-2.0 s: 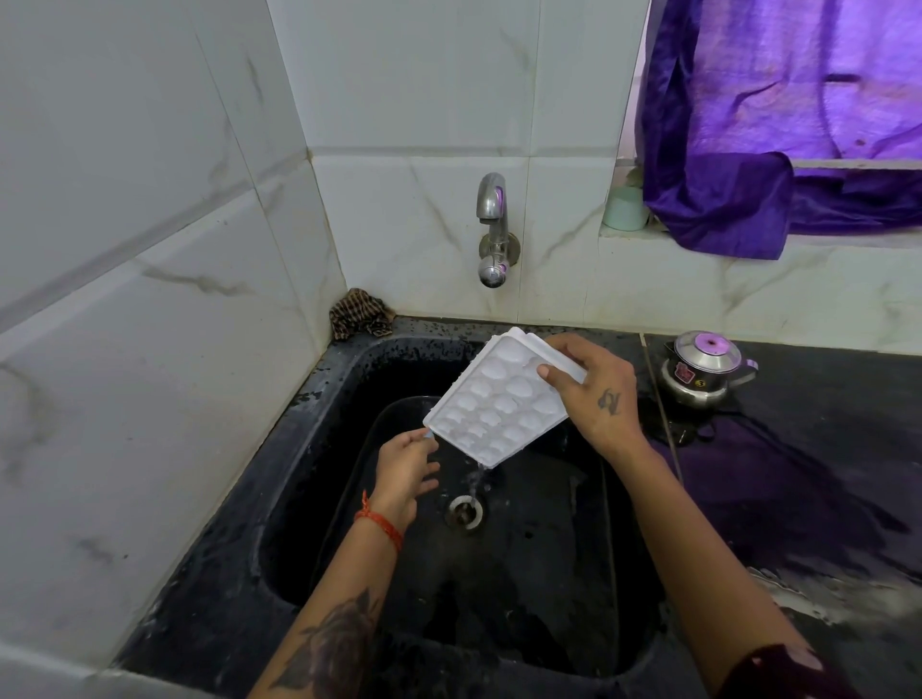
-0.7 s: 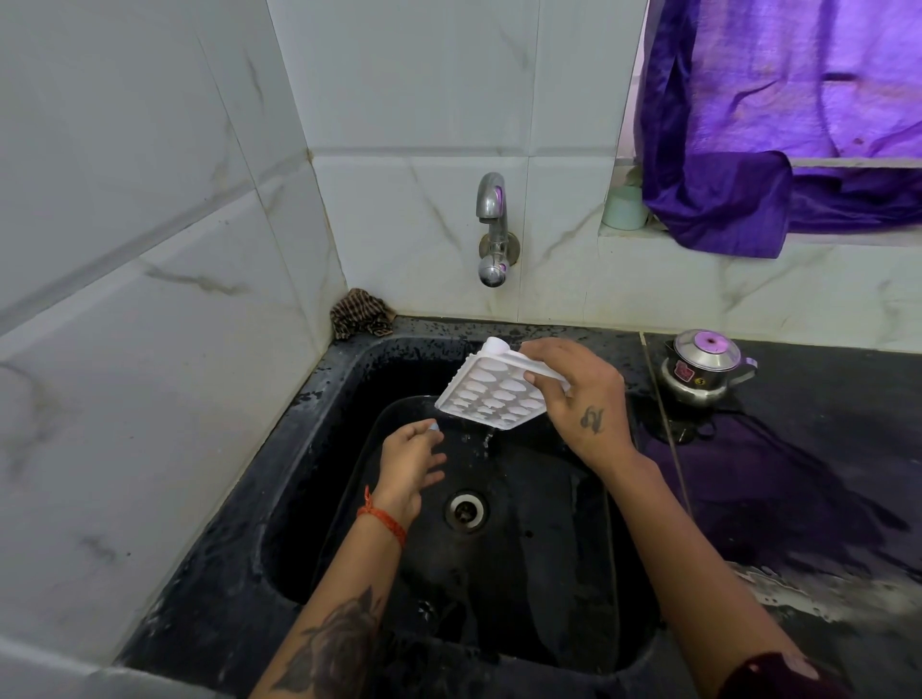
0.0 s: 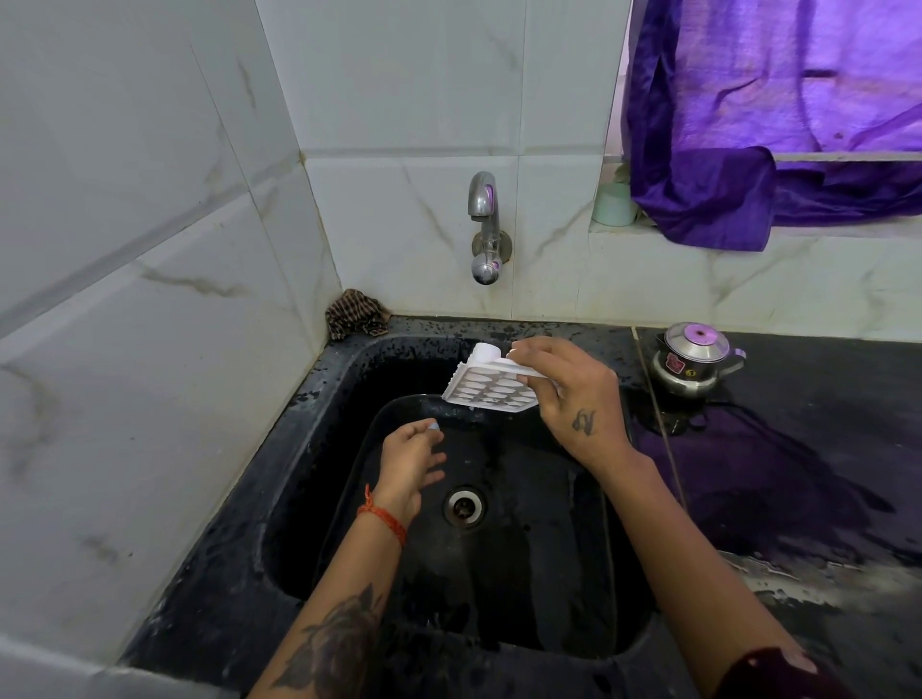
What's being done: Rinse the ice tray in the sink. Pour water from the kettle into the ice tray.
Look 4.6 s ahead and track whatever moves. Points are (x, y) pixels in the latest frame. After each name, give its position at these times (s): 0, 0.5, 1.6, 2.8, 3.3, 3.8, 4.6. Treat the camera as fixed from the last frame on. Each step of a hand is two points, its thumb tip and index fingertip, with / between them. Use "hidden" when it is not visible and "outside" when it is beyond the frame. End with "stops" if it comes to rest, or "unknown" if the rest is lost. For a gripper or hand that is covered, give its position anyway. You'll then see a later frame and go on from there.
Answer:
white plastic ice tray: (494, 383) (496, 399) (548, 436) (751, 460) (784, 479) (785, 489) (796, 498)
left hand: (436, 429)/(438, 419) (443, 438)/(443, 432) (474, 441)/(481, 456) (651, 451)/(642, 440) (679, 464)/(672, 456) (685, 474)/(675, 464) (705, 404)/(669, 383)
right hand: (529, 373)/(512, 354) (534, 388)/(517, 368) (622, 405)/(623, 398) (862, 449)/(854, 458) (894, 468)/(890, 476) (895, 477)/(896, 489) (843, 414)/(856, 405)

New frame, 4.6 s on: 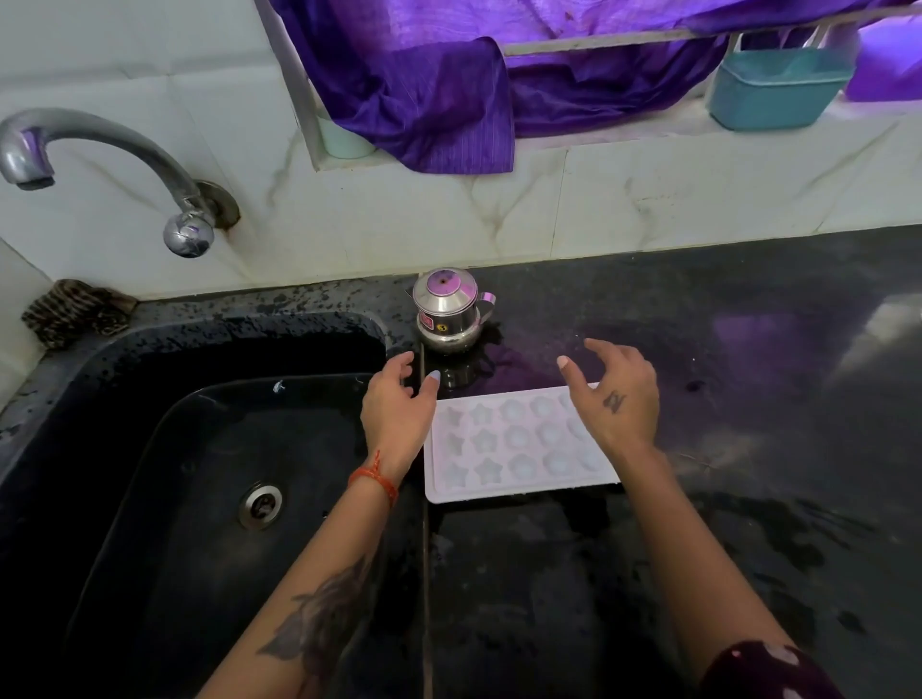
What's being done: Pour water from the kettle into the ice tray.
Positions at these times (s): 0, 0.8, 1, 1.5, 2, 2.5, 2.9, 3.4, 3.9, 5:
small steel kettle with lid: (448, 310) (447, 307) (449, 306) (457, 317) (480, 354) (516, 386) (532, 387) (526, 392) (516, 393) (541, 387)
left hand: (433, 369)/(406, 348) (469, 328)/(438, 304) (471, 322)/(443, 300) (472, 342)/(442, 304) (497, 383)/(454, 337) (535, 414)/(495, 386) (557, 407)/(517, 389) (547, 405)/(514, 399) (535, 401)/(514, 401) (559, 395)/(528, 393)
right hand: (565, 357)/(588, 341) (463, 314)/(484, 307) (458, 312)/(484, 315) (476, 308)/(495, 324) (501, 339)/(525, 360) (543, 370)/(563, 384) (552, 359)/(576, 376) (533, 352)/(562, 369) (515, 347)/(544, 364) (549, 343)/(574, 361)

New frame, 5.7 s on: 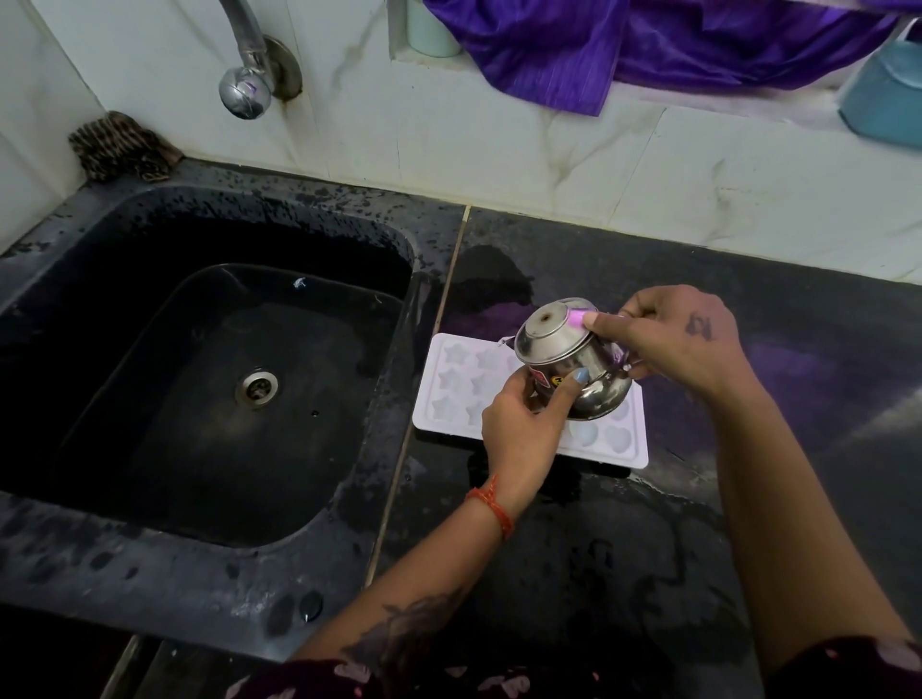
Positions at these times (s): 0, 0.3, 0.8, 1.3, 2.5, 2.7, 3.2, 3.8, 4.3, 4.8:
small steel kettle with lid: (571, 357) (568, 351) (600, 355) (613, 361) (647, 371) (647, 372) (647, 366) (676, 379) (687, 386) (686, 380)
left hand: (582, 370)/(562, 370) (583, 363)/(556, 358) (615, 370)/(588, 366) (624, 377)/(606, 376) (657, 386)/(636, 387) (657, 386)/(636, 389) (664, 382)/(633, 377) (694, 392)/(668, 397) (700, 399)/(680, 404) (703, 394)/(672, 396)
right hand: (577, 303)/(615, 338) (594, 309)/(612, 336) (625, 311)/(648, 338) (624, 308)/(657, 340) (670, 318)/(694, 354) (668, 318)/(694, 353) (680, 328)/(701, 356) (708, 331)/(729, 363) (711, 330)/(733, 365) (729, 344)/(745, 372)

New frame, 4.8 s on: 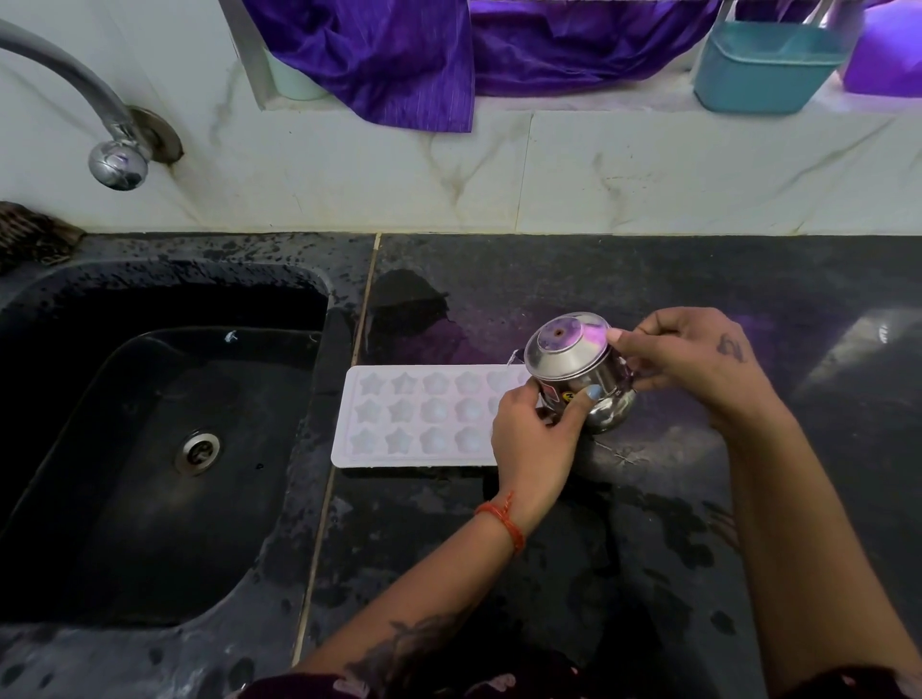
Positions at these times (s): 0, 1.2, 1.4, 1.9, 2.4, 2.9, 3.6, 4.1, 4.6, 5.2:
small steel kettle with lid: (578, 372) (615, 384) (615, 384) (594, 366) (503, 381) (415, 398) (420, 406) (426, 396) (460, 402) (467, 407)
left hand: (594, 382)/(574, 388) (632, 391)/(614, 408) (634, 392)/(614, 407) (613, 382)/(587, 383) (519, 394)/(498, 388) (432, 407)/(425, 410) (431, 407)/(433, 414) (443, 403)/(432, 404) (475, 407)/(470, 413) (479, 407)/(478, 419)
right hand: (604, 331)/(625, 355) (622, 327)/(646, 357) (627, 331)/(650, 359) (631, 333)/(647, 353) (531, 338)/(549, 358) (420, 352)/(445, 369) (410, 345)/(437, 367) (450, 356)/(467, 374) (464, 350)/(491, 369) (450, 349)/(483, 371)

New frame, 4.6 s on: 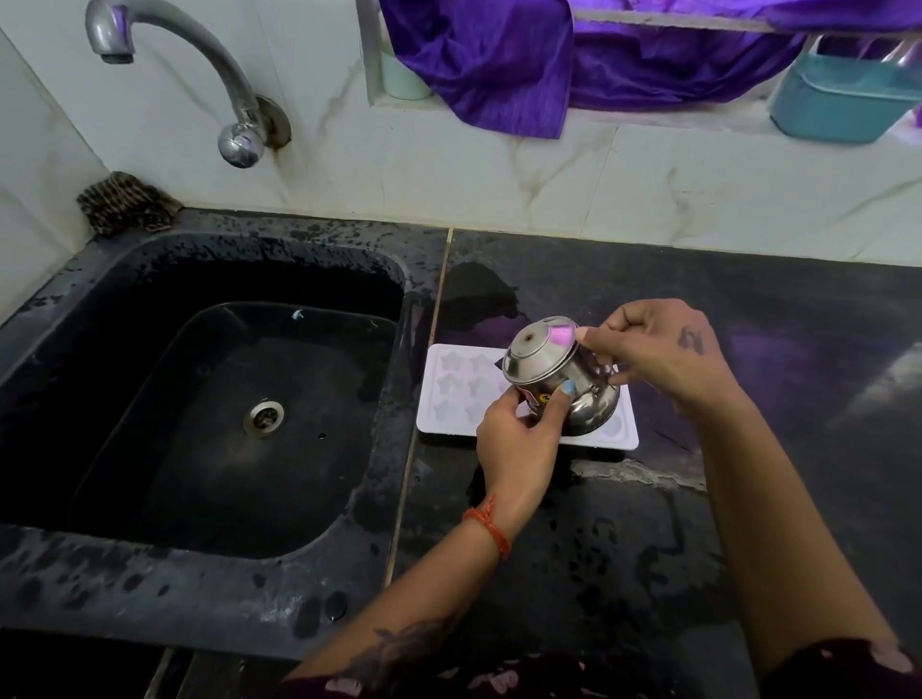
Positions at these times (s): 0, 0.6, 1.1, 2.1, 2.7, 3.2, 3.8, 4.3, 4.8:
small steel kettle with lid: (559, 375) (566, 379) (574, 369) (599, 384) (619, 378) (634, 389) (637, 381) (665, 390) (675, 396)
left hand: (571, 380)/(564, 386) (574, 381)/(572, 392) (592, 380)/(575, 381) (616, 389)/(604, 400) (635, 391)/(615, 393) (637, 396)/(634, 408) (656, 390)/(633, 393) (682, 396)/(665, 409) (677, 398)/(665, 413)
right hand: (570, 326)/(592, 346) (560, 323)/(587, 346) (603, 335)/(616, 352) (604, 333)/(625, 355) (652, 343)/(664, 361) (641, 334)/(658, 357) (671, 347)/(681, 363) (688, 339)/(701, 360) (682, 335)/(705, 363)

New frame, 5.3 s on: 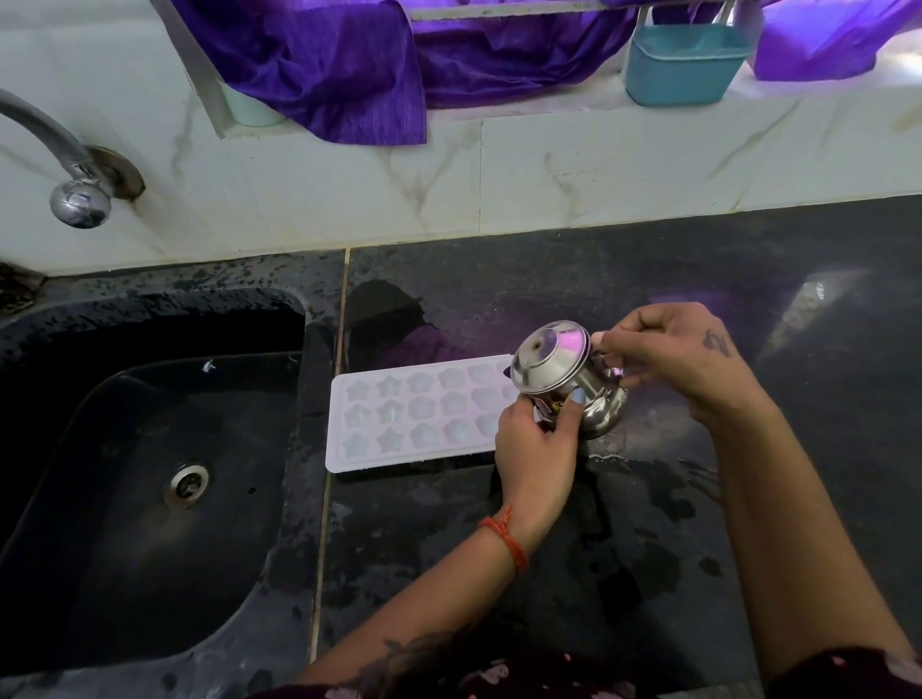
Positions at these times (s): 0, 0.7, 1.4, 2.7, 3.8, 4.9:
small steel kettle with lid: (566, 378) (597, 381) (580, 371) (408, 418) (453, 418) (484, 415)
left hand: (582, 386)/(567, 393) (605, 386)/(600, 405) (592, 390)/(574, 392) (420, 425)/(424, 433) (462, 423)/(467, 436) (494, 422)/(497, 430)
right hand: (591, 336)/(603, 350) (595, 321)/(615, 343) (610, 332)/(620, 345) (383, 370)/(407, 381) (439, 372)/(460, 385) (478, 368)/(497, 382)

